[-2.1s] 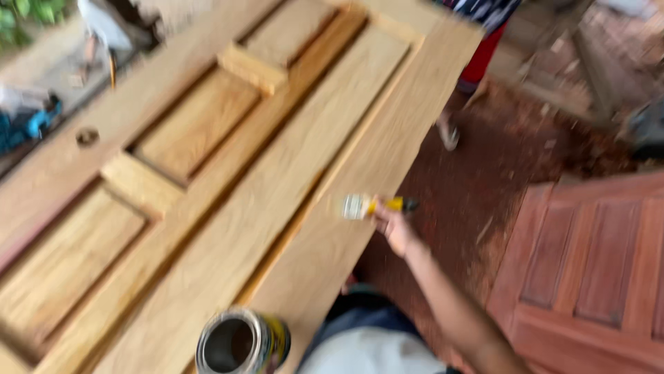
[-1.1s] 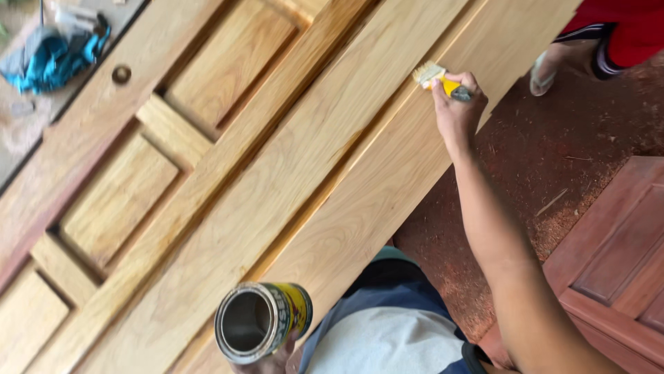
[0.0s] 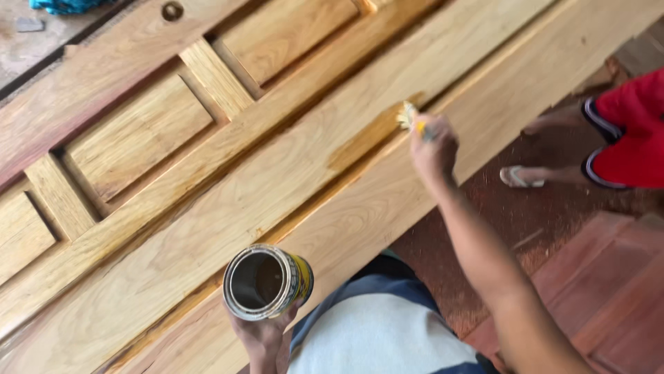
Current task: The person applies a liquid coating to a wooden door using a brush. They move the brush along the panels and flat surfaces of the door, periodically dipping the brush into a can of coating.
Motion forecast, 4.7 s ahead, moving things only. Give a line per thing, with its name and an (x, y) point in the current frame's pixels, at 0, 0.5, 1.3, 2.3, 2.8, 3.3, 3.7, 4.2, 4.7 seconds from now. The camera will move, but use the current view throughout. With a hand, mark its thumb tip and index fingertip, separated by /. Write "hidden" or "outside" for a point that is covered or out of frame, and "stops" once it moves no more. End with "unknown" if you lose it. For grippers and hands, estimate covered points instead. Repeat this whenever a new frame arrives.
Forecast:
yellow-handled paintbrush: (417, 124) (426, 105) (340, 201) (400, 97) (390, 83) (358, 87) (321, 116) (330, 123) (339, 129)
open yellow and green can of coating: (267, 282) (272, 276) (328, 228) (269, 261) (251, 273) (246, 279) (245, 285) (195, 336) (199, 343)
left hand: (240, 292)/(244, 275) (299, 308)/(242, 271) (347, 262)/(299, 212) (302, 281)/(239, 255) (286, 290)/(220, 271) (235, 299)/(219, 277) (206, 302)/(233, 276) (228, 358)/(161, 333) (225, 373)/(168, 337)
right hand: (419, 124)/(417, 120) (425, 100)/(426, 101) (332, 215)/(330, 198) (391, 99)/(392, 95) (378, 86)/(378, 85) (351, 98)/(348, 92) (323, 117)/(322, 114) unknown

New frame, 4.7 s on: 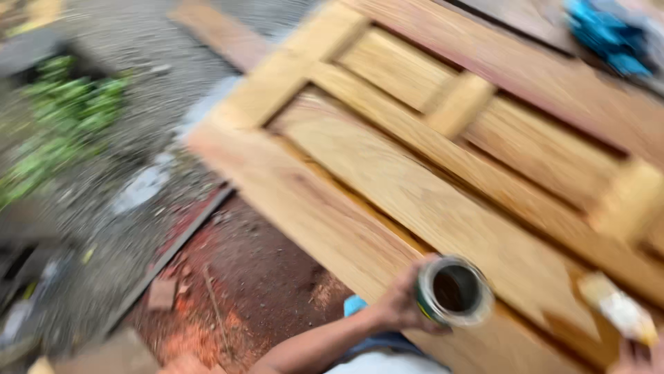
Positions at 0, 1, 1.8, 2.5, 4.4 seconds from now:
yellow-handled paintbrush: (629, 317) (617, 301) (513, 294) outside outside
open yellow and green can of coating: (452, 292) (403, 250) (402, 246) (427, 278) (563, 361)
left hand: (441, 329)/(436, 257) (390, 222)/(405, 235) (392, 224)/(404, 227) (419, 258)/(430, 259) (560, 360)/(569, 346)
right hand: outside (611, 298)/(614, 293) (520, 298)/(529, 293) outside outside

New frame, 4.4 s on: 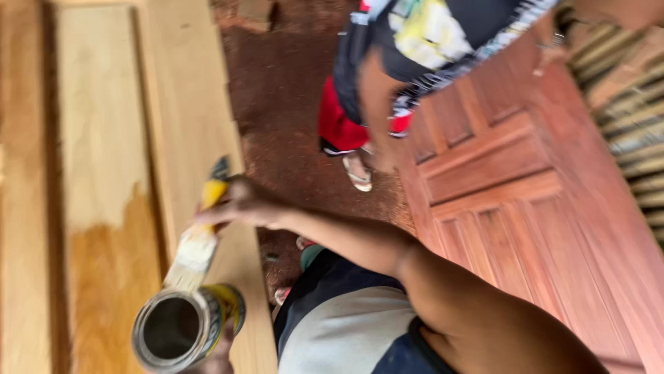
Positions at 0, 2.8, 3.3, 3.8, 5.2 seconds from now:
yellow-handled paintbrush: (202, 226) outside (247, 10) (233, 52) (230, 40)
open yellow and green can of coating: (187, 327) hidden hidden (240, 193) (214, 170)
right hand: (205, 214)/(204, 210) outside (243, 5)/outside (232, 51)/(234, 41) (226, 40)/(227, 34)

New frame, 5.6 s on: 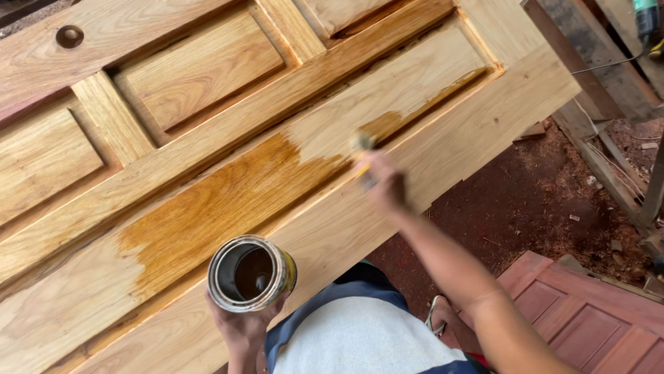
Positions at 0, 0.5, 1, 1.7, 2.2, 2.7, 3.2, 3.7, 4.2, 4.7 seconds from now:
yellow-handled paintbrush: (364, 162) (318, 200) (280, 191) (395, 133) (308, 229) (364, 194) (365, 103) (314, 130) (396, 79) (406, 66)
open yellow and green can of coating: (251, 273) (243, 280) (237, 287) (252, 276) (298, 252) (288, 239) (240, 275) (221, 293) (236, 286) (313, 224)
left hand: (262, 291)/(226, 268) (205, 293)/(224, 271) (206, 298)/(217, 278) (263, 295)/(243, 260) (316, 279)/(265, 234) (310, 265)/(256, 227) (253, 287)/(220, 264) (256, 312)/(190, 295) (271, 304)/(205, 280) (342, 248)/(283, 219)
right hand: (360, 165)/(361, 167) (325, 197)/(322, 193) (287, 190)/(285, 191) (388, 130)/(391, 125) (304, 238)/(299, 226) (356, 191)/(361, 192) (356, 105)/(356, 100) (307, 137)/(303, 137) (384, 82)/(382, 79) (406, 61)/(408, 57)

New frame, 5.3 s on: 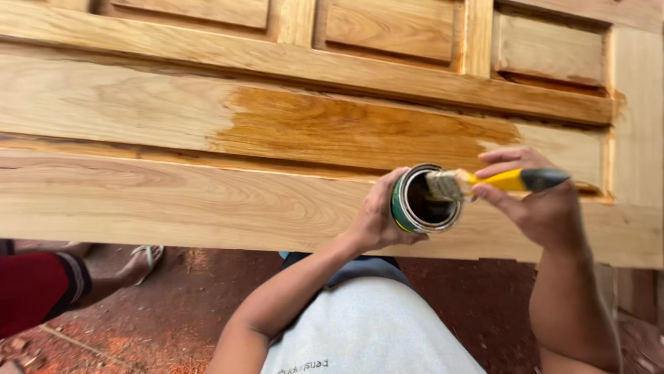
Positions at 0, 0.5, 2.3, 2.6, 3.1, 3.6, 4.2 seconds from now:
yellow-handled paintbrush: (490, 182) (529, 204) (594, 188) (597, 185) (584, 165) (592, 141) (508, 142)
open yellow and green can of coating: (426, 199) (408, 192) (400, 212) (405, 203) (387, 202) (379, 209) (447, 199)
left hand: (425, 238)/(404, 172) (407, 231)/(394, 162) (382, 210)/(382, 198) (385, 189)/(393, 189) (366, 186)/(380, 189) (356, 193)/(368, 193) (444, 209)/(432, 174)
right hand: (474, 192)/(478, 179) (521, 199)/(526, 198) (586, 187)/(590, 187) (585, 182)/(587, 178) (568, 160)/(572, 156) (579, 141)/(583, 136) (506, 140)/(512, 135)

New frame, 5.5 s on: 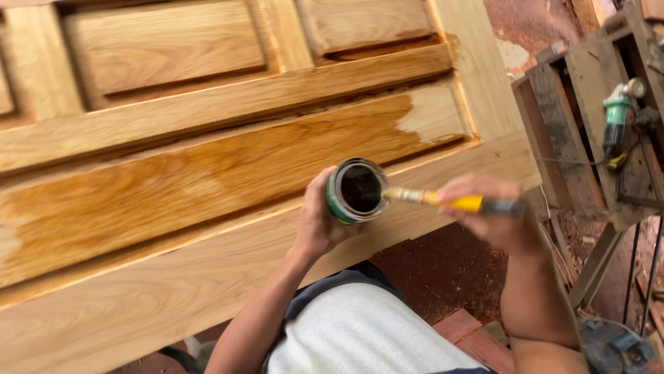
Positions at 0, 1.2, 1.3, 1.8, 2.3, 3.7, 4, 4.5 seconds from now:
yellow-handled paintbrush: (451, 202) (433, 107) (414, 118) (479, 104) (492, 120) (419, 131) (468, 125) (420, 154)
open yellow and green can of coating: (356, 191) (303, 223) (302, 223) (296, 230) (300, 227) (306, 227) (307, 229) (348, 236)
left hand: (365, 225)/(332, 172) (334, 247)/(272, 221) (332, 248)/(271, 220) (290, 242)/(269, 223) (318, 247)/(269, 226) (293, 234)/(274, 219) (298, 239)/(277, 221) (374, 263)/(312, 223)
right hand: (440, 206)/(439, 195) (436, 104)/(437, 113) (417, 116)/(418, 110) (477, 102)/(477, 103) (497, 113)/(499, 111) (423, 125)/(417, 136) (460, 125)/(459, 122) (416, 154)/(415, 146)

